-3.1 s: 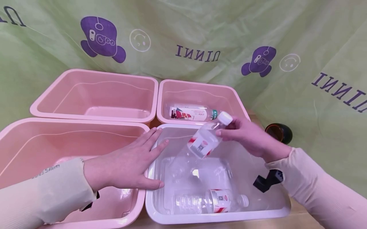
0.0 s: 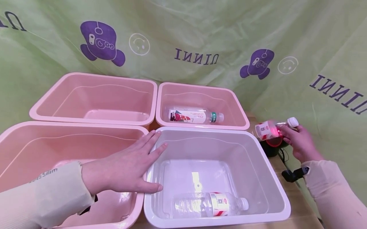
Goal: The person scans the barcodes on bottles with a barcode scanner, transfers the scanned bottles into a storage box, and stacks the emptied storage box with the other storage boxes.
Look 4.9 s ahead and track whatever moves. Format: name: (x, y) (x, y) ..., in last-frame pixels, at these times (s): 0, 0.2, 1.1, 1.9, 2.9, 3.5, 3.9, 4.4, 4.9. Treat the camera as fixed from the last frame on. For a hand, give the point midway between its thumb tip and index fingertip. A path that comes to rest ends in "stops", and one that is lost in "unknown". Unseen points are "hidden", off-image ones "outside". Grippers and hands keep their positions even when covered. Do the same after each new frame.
clear plastic bottle with red and white label: (267, 130) (271, 122) (225, 74) (145, 91) (116, 118) stops
right hand: (282, 125) (288, 116) (247, 66) (166, 72) (135, 95) (156, 99) (183, 124) (199, 155) (212, 195)

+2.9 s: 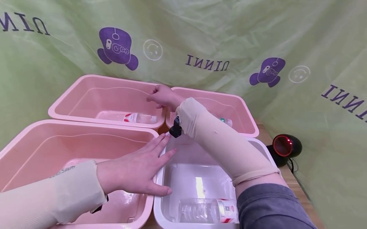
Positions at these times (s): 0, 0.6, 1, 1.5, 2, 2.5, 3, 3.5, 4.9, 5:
clear plastic bottle with red and white label: (217, 211) (217, 211) (217, 211) (217, 211) (217, 211) (213, 206) (204, 187) (195, 172) (206, 157) (210, 152)
right hand: (147, 98) (167, 103) (194, 128) (208, 160) (220, 202) (217, 211) (213, 183) (210, 157) (217, 139) (223, 135)

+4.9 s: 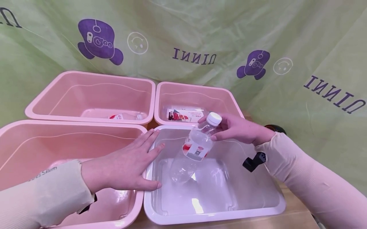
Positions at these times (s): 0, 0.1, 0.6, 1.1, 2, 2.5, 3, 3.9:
clear plastic bottle with red and white label: (194, 149) (198, 145) (213, 129) (227, 107) (276, 85) (279, 98) (267, 114) (269, 115)
right hand: (206, 131) (211, 127) (229, 109) (248, 89) (301, 76) (300, 89) (284, 105) (286, 104)

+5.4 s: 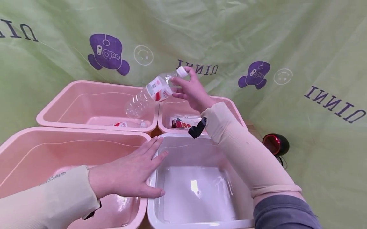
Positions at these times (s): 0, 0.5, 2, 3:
clear plastic bottle with red and white label: (154, 93) (142, 109) (119, 122) (119, 122)
right hand: (174, 74) (158, 92) (165, 120) unknown

